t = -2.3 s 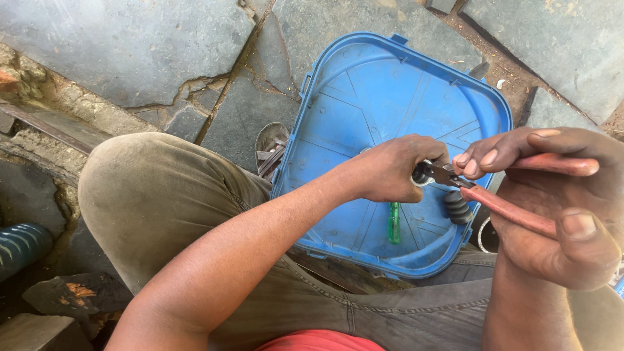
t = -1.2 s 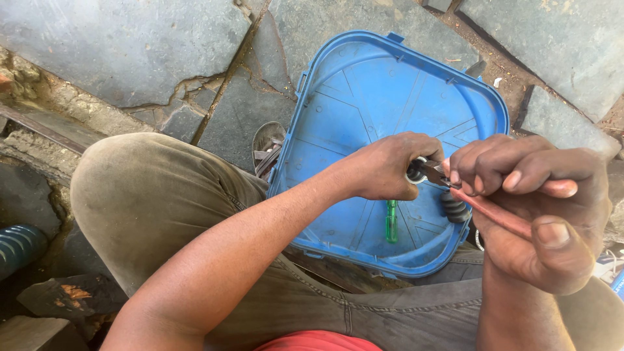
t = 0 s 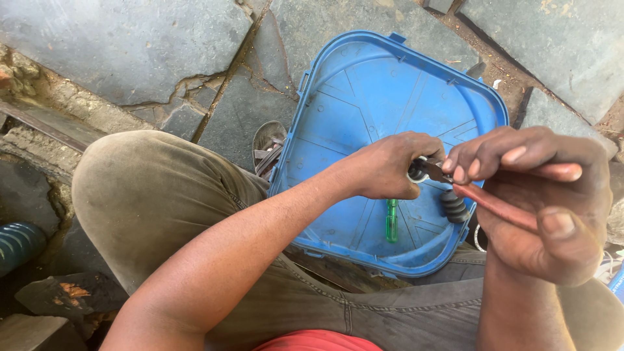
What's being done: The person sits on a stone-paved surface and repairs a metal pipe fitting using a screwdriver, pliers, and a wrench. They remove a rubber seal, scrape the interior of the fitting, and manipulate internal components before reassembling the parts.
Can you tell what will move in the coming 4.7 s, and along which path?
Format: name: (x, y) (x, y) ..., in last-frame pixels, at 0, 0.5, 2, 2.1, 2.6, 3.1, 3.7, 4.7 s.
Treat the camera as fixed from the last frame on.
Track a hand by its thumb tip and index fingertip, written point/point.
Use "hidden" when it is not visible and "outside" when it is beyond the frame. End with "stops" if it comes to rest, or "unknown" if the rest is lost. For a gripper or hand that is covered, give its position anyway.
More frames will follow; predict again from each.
right hand: (554, 216)/(518, 177) (552, 204)/(523, 176) (547, 200)/(522, 189) (547, 200)/(522, 189) (549, 199)/(520, 191) (549, 201)/(523, 190) (585, 181)/(552, 181) (572, 199)/(561, 149)

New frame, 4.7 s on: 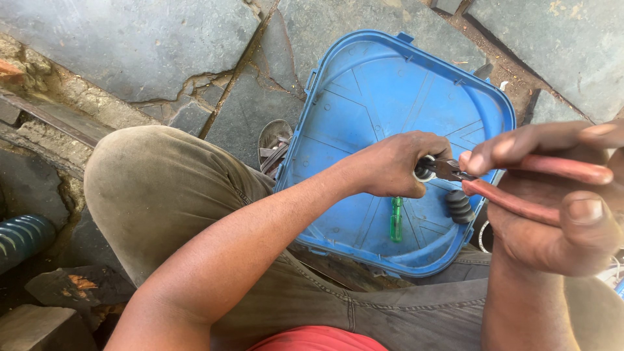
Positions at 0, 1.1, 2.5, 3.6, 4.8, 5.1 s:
red-handled pliers: (483, 179) (480, 180) (516, 172) (552, 194) (550, 197) (535, 190)
left hand: (420, 190)/(441, 169) (421, 191)/(442, 170) (418, 185)/(439, 155) (445, 203)/(454, 169) (425, 192)/(438, 169) (428, 192)/(442, 164)
right hand: (580, 197)/(569, 148) (523, 175)/(554, 146) (532, 173)/(529, 142) (536, 211)/(525, 176) (530, 217)/(533, 167) (519, 205)/(526, 152)

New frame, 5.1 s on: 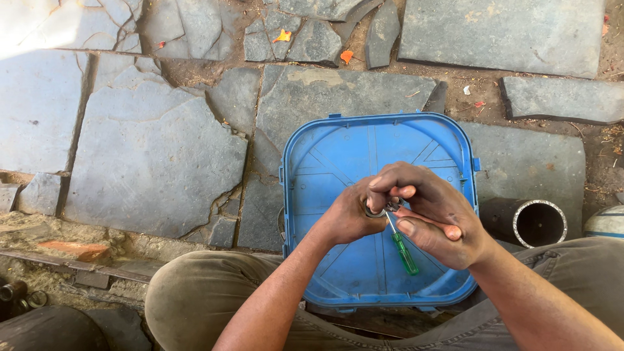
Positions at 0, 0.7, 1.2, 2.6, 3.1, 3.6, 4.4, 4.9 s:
red-handled pliers: (404, 212) (401, 204) (396, 205) (406, 192) (408, 192) (414, 201) (426, 194) (418, 220)
left hand: (388, 222)/(390, 193) (392, 222)/(391, 197) (390, 226)/(391, 198) (388, 227)/(387, 201) (385, 226)/(386, 204) (388, 226)/(390, 200) (387, 226)/(387, 204) (389, 227)/(387, 206)
right hand: (401, 227)/(380, 189) (402, 219)/(377, 190) (393, 224)/(375, 196) (393, 212)/(389, 201) (399, 218)/(395, 208) (403, 223)/(401, 215) (418, 218)/(412, 205) (423, 241)/(409, 211)

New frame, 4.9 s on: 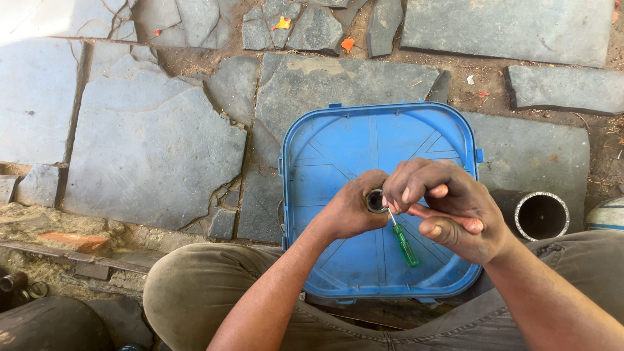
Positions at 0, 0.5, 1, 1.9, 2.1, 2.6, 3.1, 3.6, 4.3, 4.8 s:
red-handled pliers: (423, 210) (420, 207) (406, 203) (421, 190) (419, 194) (424, 193) (424, 206) (416, 210) (401, 203) (397, 190)
right hand: (428, 231)/(413, 200) (428, 229)/(407, 187) (394, 225)/(377, 187) (413, 214)/(405, 204) (407, 217)/(403, 207) (407, 216)/(404, 205) (413, 221)/(416, 202) (398, 231)/(399, 213) (384, 229)/(376, 199) (381, 211)/(379, 192)

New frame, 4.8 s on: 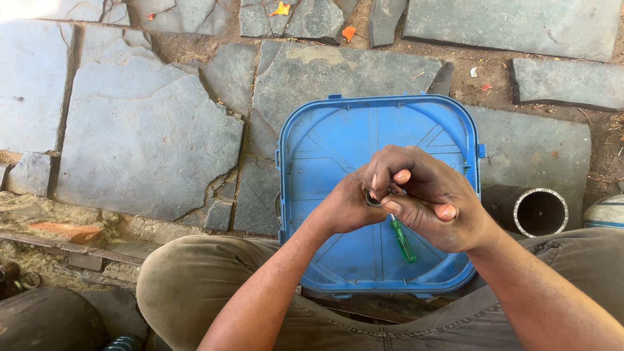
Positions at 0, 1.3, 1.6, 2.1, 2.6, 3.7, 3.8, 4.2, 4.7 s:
red-handled pliers: (400, 187) (410, 192) (414, 195) (431, 186) hidden (451, 209) stops
metal pipe fitting: (371, 198) (371, 200) (371, 199) (375, 197) (372, 199) (365, 200) (365, 199) (363, 202) (358, 202)
green-handled screwdriver: (402, 236) (402, 236) (402, 236) (402, 236) (402, 236) (402, 236) (402, 236) (391, 233) (420, 287)
left hand: (390, 212)/(391, 182) (395, 214)/(392, 185) (397, 216)/(394, 186) (386, 213)/(392, 191) (383, 220)/(392, 179) (344, 218)/(334, 192) (341, 227)/(330, 214) (395, 282)/(418, 271) (431, 312)/(447, 294)
right hand: (384, 208)/(383, 189) (390, 217)/(397, 206) (389, 221)/(398, 211) (407, 216)/(406, 199) (399, 189)/(390, 168) (368, 216)/(360, 185) (366, 218)/(361, 188) (364, 220)/(361, 189) (361, 220)/(356, 190)

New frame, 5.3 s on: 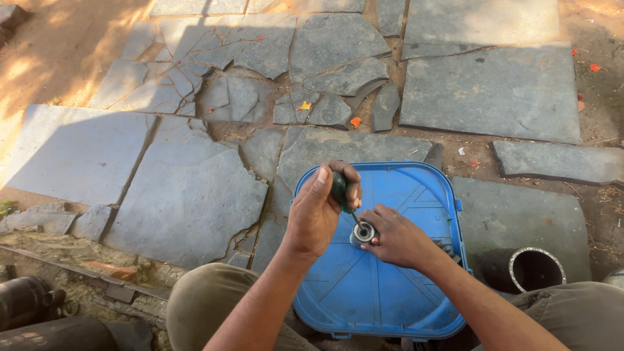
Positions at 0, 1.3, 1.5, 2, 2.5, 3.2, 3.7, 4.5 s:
red-handled pliers: (442, 243) hidden hidden hidden (444, 166) (401, 165) (409, 179) (404, 169)
green-handled screwdriver: (343, 197) hidden hidden (372, 213) (385, 218) hidden hidden hidden
left hand: (323, 169)/(353, 178) (380, 205)/(367, 228) (386, 207)/(372, 228) (391, 210)/(380, 226) (413, 222)/(387, 230) (401, 221)/(401, 189) (399, 219)/(399, 186) (400, 221)/(402, 191)
right hand: (362, 249)/(360, 219) (368, 235)/(371, 227) (371, 233)/(372, 228) (376, 232)/(367, 219) (397, 149)/(400, 143) (307, 169)/(318, 159) (321, 183)/(331, 169) (316, 188)/(325, 171)

